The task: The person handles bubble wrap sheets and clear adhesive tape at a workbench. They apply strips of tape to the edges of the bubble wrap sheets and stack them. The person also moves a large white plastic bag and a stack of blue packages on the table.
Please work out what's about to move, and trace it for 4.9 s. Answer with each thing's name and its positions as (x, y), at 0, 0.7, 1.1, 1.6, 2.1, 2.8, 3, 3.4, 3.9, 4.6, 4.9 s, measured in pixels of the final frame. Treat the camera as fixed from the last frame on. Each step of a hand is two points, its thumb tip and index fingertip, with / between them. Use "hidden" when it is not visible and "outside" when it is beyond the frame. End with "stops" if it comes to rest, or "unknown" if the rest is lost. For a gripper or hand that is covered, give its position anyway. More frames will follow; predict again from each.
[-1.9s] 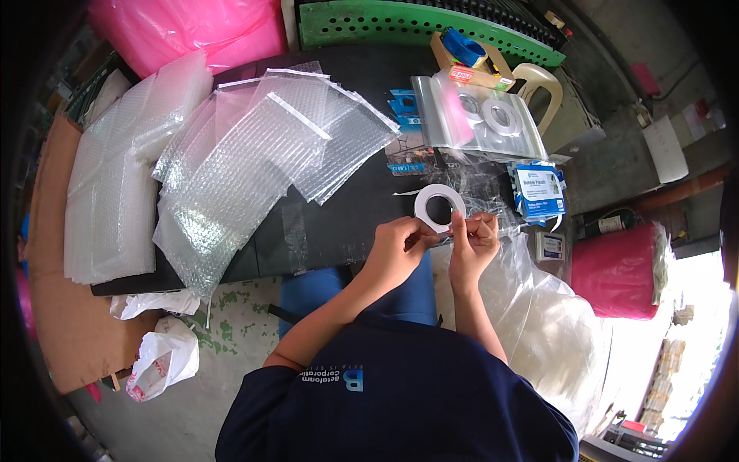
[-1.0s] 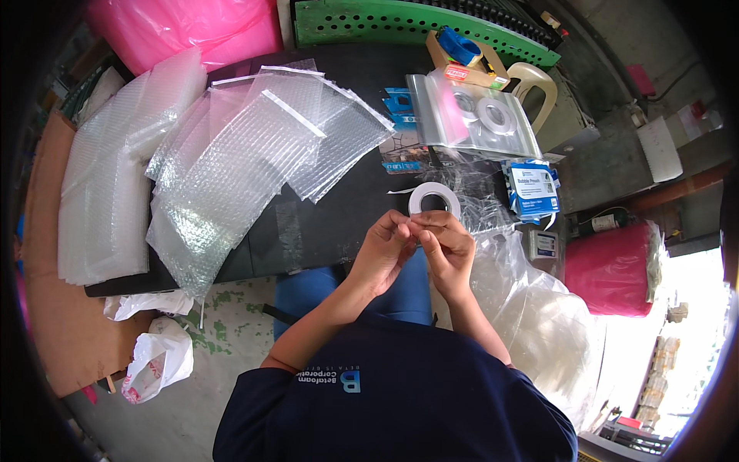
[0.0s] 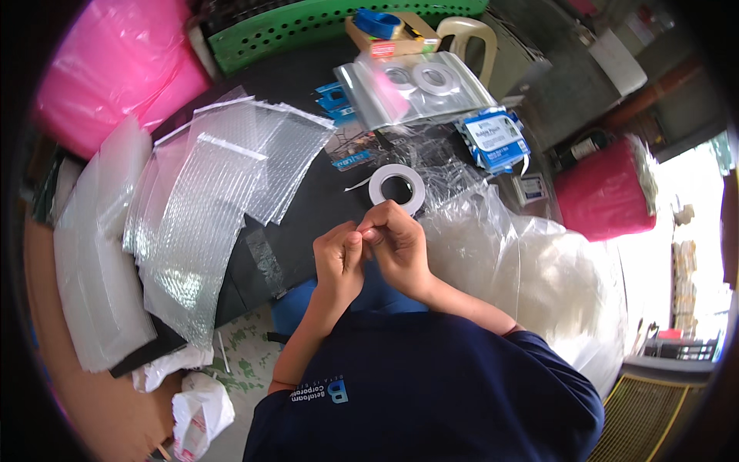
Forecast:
white tape roll: (396, 189) (396, 189) (396, 189) (396, 189) (396, 189) (394, 187) (398, 187) (408, 177) (453, 221) hidden hidden
clear bubble wrap pouch: hidden hidden hidden (233, 135) (219, 124) (177, 18) (293, 153) (337, 221) (355, 230) (360, 238) (359, 234)
left hand: (360, 235)/(362, 248) (325, 262)/(329, 267) (265, 144)/(262, 136) (226, 92)/(226, 88) (212, 98)/(212, 95) unknown
right hand: (363, 229)/(367, 232) (458, 215)/(464, 219) (462, 207)/(467, 202) (470, 219)/(472, 214) (468, 215)/(465, 212) (385, 208)/(395, 186) (378, 201)/(390, 181) (423, 173)/(432, 161) (466, 227)/(482, 222) (431, 280)/(429, 256) (435, 277)/(428, 247)

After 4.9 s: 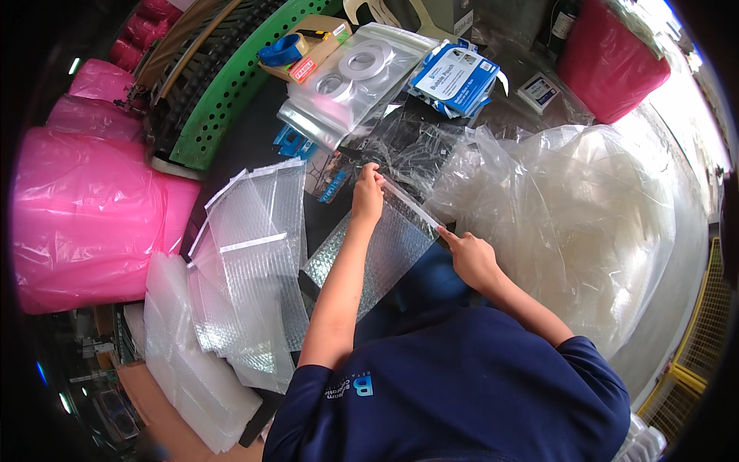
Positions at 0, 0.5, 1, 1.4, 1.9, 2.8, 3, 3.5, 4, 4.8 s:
white tape roll: hidden hidden hidden hidden (461, 229) (414, 148) (414, 148) (414, 148) (414, 148) (428, 130)
clear bubble wrap pouch: (374, 248) (375, 247) (372, 246) (364, 247) (354, 251) (349, 252) (350, 251) (353, 250) (334, 271) (334, 271)
left hand: (380, 178)/(377, 165) (381, 175)/(377, 162) (381, 167)/(371, 155) (421, 219)/(406, 206) (367, 197)/(354, 181) (386, 194)/(364, 191) (387, 195)/(364, 190) (389, 195)/(364, 187) (327, 189)/(325, 183) outside
right hand: (461, 253)/(441, 228) (455, 245)/(441, 228) (453, 245)/(441, 225) (437, 228)/(436, 215) (440, 230)/(448, 221) (393, 190)/(391, 187) (394, 193)/(393, 190) (397, 179)/(396, 179) (377, 149)/(381, 152) (443, 156)/(435, 142)

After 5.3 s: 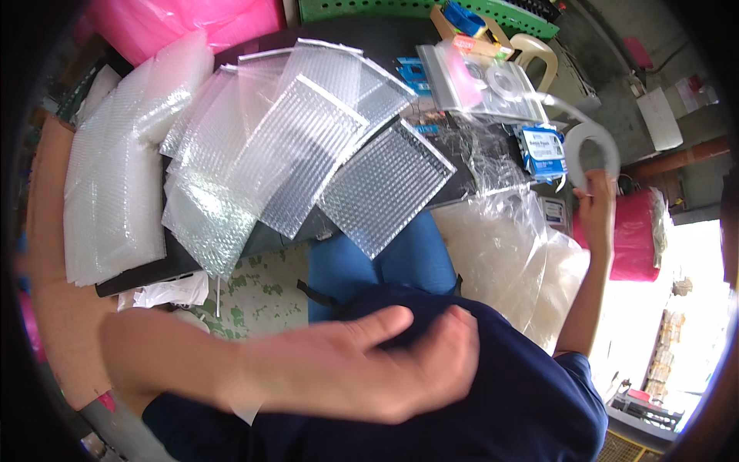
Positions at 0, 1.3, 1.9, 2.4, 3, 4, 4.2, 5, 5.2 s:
white tape roll: (591, 156) (504, 165) stops
clear bubble wrap pouch: (387, 187) (311, 186) (267, 203) (254, 225) (284, 215) (390, 116) (392, 134) (280, 166) (245, 198)
clear bubble wrap pouch: (303, 154) (302, 173) (262, 201) (252, 227) (281, 214) hidden hidden hidden hidden
bunch of taped bubble wrap pouches: (360, 92) (360, 92) (342, 99) (371, 89) (357, 103) (465, 91) (465, 91) (369, 106) (368, 106)
left hand: (408, 316)/(439, 315) (294, 213)/(278, 193) (240, 230)/(225, 222) (226, 258)/(192, 252) (257, 248)/(230, 233) (377, 163)/(349, 121) (370, 182)/(337, 139) (285, 227)/(257, 209) (259, 254)/(234, 241)
right hand: (587, 194)/(587, 176) (367, 177)/(376, 168) (400, 112)/(417, 103) (411, 89)/(414, 82) (381, 93)/(386, 91) (443, 149)/(456, 122) (435, 164)/(451, 121) (386, 100)/(407, 97) (383, 106)/(401, 107)

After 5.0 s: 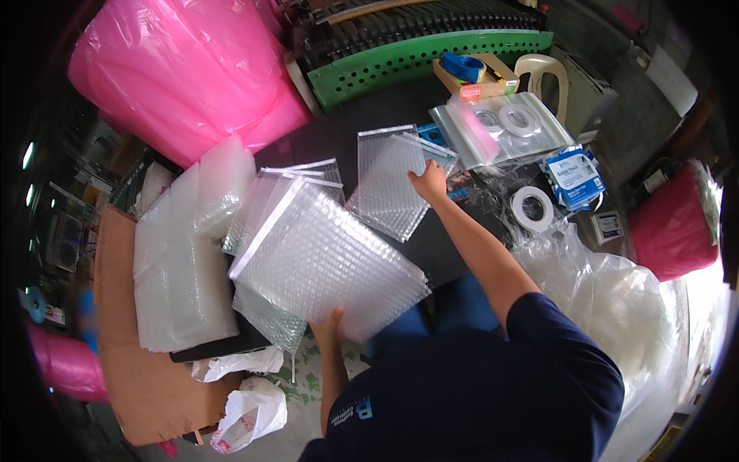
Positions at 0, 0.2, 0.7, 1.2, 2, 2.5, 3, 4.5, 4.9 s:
clear bubble wrap pouch: (327, 260) (301, 290) (297, 303) (371, 238) (404, 260) (404, 260) (404, 260) (404, 260) (394, 215)
bunch of taped bubble wrap pouches: (398, 185) (399, 184) (395, 183) (483, 134) (495, 182) (384, 162) (399, 198) (398, 191) (397, 211)
left hand: (341, 308)/(316, 294) (321, 332)/(299, 322) (312, 343)/(297, 332) (373, 269)/(362, 256) (268, 209)/(257, 200) (344, 222)/(308, 183) (390, 241)/(368, 217) (330, 205)/(332, 208) (376, 227)/(353, 226)
right hand: (412, 176)/(430, 167) (412, 180)/(429, 176) (404, 190)/(427, 196) (484, 186)/(493, 166) (510, 222)/(512, 199) (417, 196)/(437, 135) (424, 228)/(427, 196) (411, 176)/(412, 164) (413, 201)/(421, 191)

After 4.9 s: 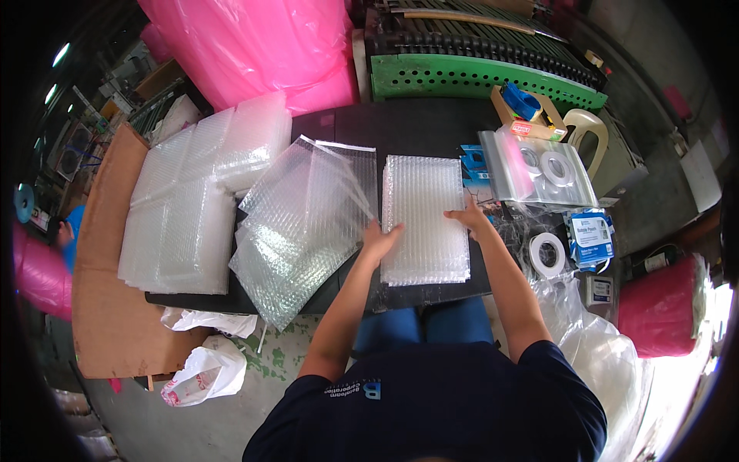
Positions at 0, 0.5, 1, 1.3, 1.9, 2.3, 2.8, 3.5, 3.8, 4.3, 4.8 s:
clear bubble wrap pouch: (425, 219) (438, 199) (448, 243) (455, 237) (449, 260) (425, 253) (409, 241) (427, 256) (441, 257) (436, 264) (388, 76)
bunch of taped bubble wrap pouches: (426, 217) (436, 199) (447, 241) (454, 236) (445, 257) (421, 251) (405, 239) (425, 255) (440, 256) (436, 264) (391, 76)
loose pile of bubble wrap pouches: (300, 229) (300, 229) (300, 229) (300, 229) hidden hidden hidden hidden hidden (306, 223) (338, 243)
left hand: (401, 225)/(377, 217) (397, 261)/(346, 225) (409, 266)/(373, 207) (408, 255)/(406, 220) (345, 273)/(336, 254) (336, 327)/(320, 297) (341, 324)/(324, 287) (360, 315)/(351, 276) (400, 290)/(389, 264) (313, 229)/(275, 223) (357, 261)/(318, 238)
right hand: (444, 212)/(453, 205) (465, 219)/(478, 180) (463, 254)/(448, 225) (463, 254)/(446, 226) (570, 237)/(557, 193) (527, 329)/(541, 273) (411, 365)/(422, 296) (434, 308)/(413, 269) (453, 275)/(428, 225) (457, 275)/(442, 245) (436, 67)/(429, 72)

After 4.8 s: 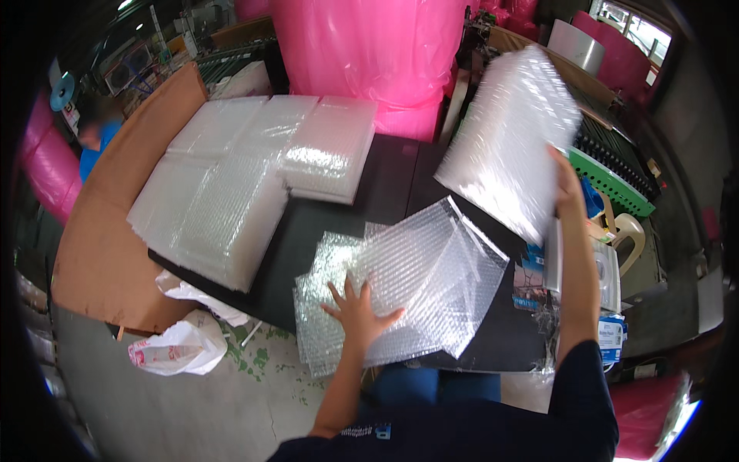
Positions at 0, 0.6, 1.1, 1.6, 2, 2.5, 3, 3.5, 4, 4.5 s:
clear bubble wrap pouch: (510, 144) (399, 170) (400, 164) stops
bunch of taped bubble wrap pouches: (510, 144) (399, 170) (400, 164) stops
loose pile of bubble wrap pouches: (393, 289) (388, 290) (383, 289) (385, 308) (405, 317) stops
small stack of bubble wrap pouches: hidden hidden (467, 301) (506, 341) (504, 355) (518, 359) (524, 345) stops
left hand: (404, 312)/(372, 275) (404, 322)/(370, 292) (390, 303)/(364, 281) (408, 312)/(387, 277) (435, 322)/(428, 297) (450, 324)/(452, 308) (425, 266)/(419, 229) (492, 319)/(500, 303) (438, 368)/(442, 287) (480, 364)/(482, 337)
right hand: (548, 150)/(536, 150) (423, 150)/(428, 163) (458, 305)/(450, 286) (531, 332)/(523, 329) (522, 352)/(520, 352) (525, 361)/(512, 343) (530, 352)/(527, 344) (540, 350)/(533, 341) (529, 351)/(531, 320) (526, 359)/(531, 332)

